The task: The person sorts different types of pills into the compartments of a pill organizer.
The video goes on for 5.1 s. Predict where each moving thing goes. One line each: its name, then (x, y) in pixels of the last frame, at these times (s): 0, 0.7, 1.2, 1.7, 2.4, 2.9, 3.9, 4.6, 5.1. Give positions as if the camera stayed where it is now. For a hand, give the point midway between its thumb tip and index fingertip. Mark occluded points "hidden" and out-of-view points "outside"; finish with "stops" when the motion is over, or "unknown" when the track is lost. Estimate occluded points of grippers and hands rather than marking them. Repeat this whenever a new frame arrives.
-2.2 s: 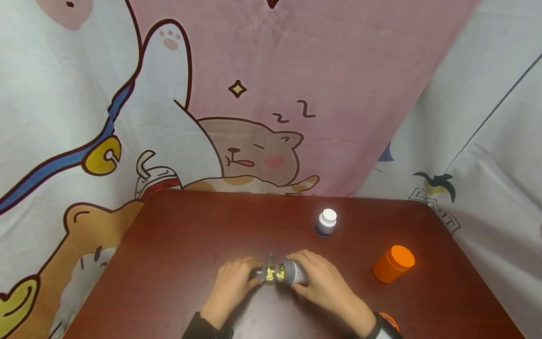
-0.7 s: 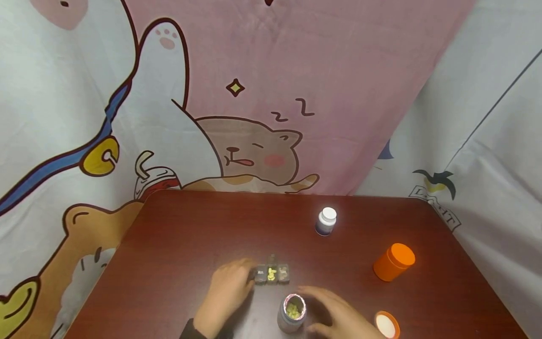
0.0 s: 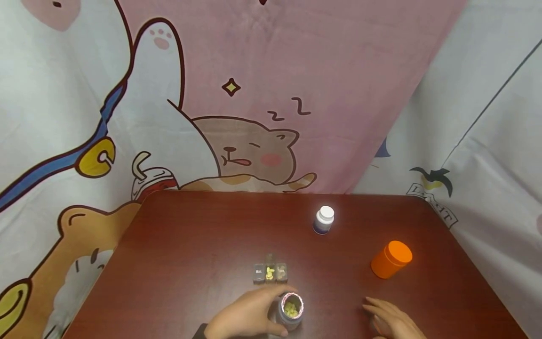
gray bottle cap with orange inner rim: (379, 324) (375, 321) (329, 293) (303, 293) (295, 304) stops
right hand: (363, 326) (367, 323) (322, 295) (307, 301) (289, 310) (282, 313) (295, 312) (288, 314) (290, 309)

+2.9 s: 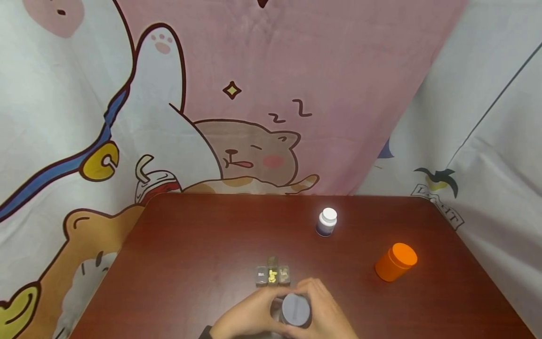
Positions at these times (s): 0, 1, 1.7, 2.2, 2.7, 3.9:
right hand: (284, 316) (297, 315) (290, 317) (292, 312) (291, 316) (291, 307)

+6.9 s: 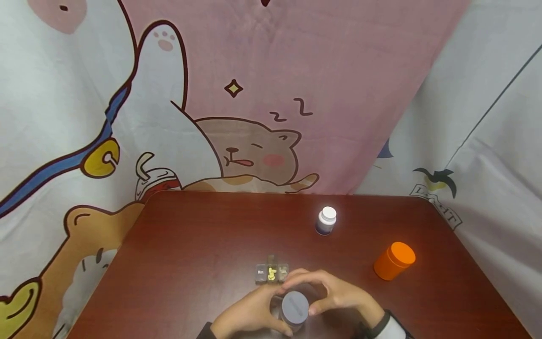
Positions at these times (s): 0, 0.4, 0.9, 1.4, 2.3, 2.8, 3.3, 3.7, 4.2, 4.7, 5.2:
gray pill bottle with yellow tablets: (292, 321) (291, 321) (286, 316) (287, 313) (351, 244) (355, 238) stops
gray bottle cap with orange inner rim: (295, 307) (295, 307) (295, 307) (295, 306) (358, 230) (364, 225) stops
left hand: (295, 317) (297, 317) (297, 318) (297, 316) (295, 306) (292, 301) (284, 293) (261, 274) stops
right hand: (294, 303) (290, 313) (285, 314) (284, 312) (351, 229) (360, 222) (357, 224) (320, 246) (278, 266) (271, 283) (271, 297)

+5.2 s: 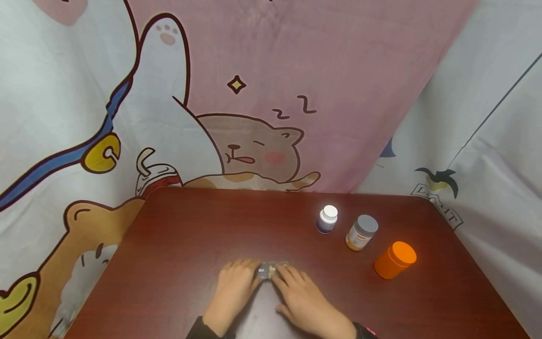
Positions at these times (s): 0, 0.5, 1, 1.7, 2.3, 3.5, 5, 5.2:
translucent gray pill organizer: (271, 270) (267, 271) (259, 266) hidden hidden hidden (275, 274) (274, 274)
right hand: (272, 295) (269, 290) (257, 278) (257, 278) (258, 278) (259, 278) (279, 242) (300, 221)

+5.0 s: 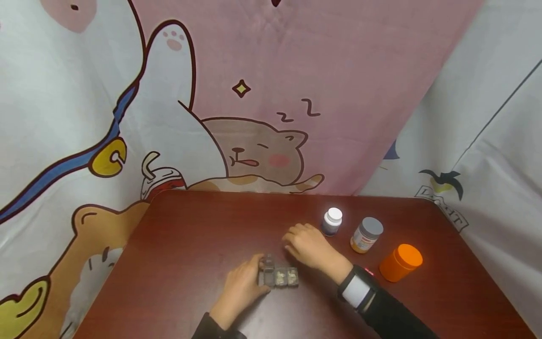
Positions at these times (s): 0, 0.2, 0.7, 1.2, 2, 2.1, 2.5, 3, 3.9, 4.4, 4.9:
small dark blue pill bottle: (330, 226) (329, 227) (326, 228) (327, 246) (294, 305) (288, 306) (285, 308) (287, 312) stops
white bottle cap: (335, 214) (335, 214) (330, 218) (334, 237) (301, 303) (296, 305) stops
left hand: (265, 276) (265, 275) (258, 276) (266, 287) (304, 306) (303, 308) (298, 315) stops
right hand: (283, 245) (305, 223) (329, 216) (330, 235) (292, 306) (288, 310) (283, 308) (288, 310) (289, 312) (290, 313) (302, 306)

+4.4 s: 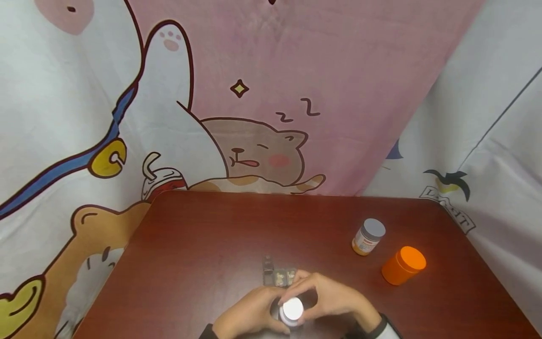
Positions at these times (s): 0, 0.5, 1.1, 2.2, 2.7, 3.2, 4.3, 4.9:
right hand: (288, 317) (300, 309) (287, 317) (305, 315) (299, 320) (286, 317) (291, 316) (281, 314)

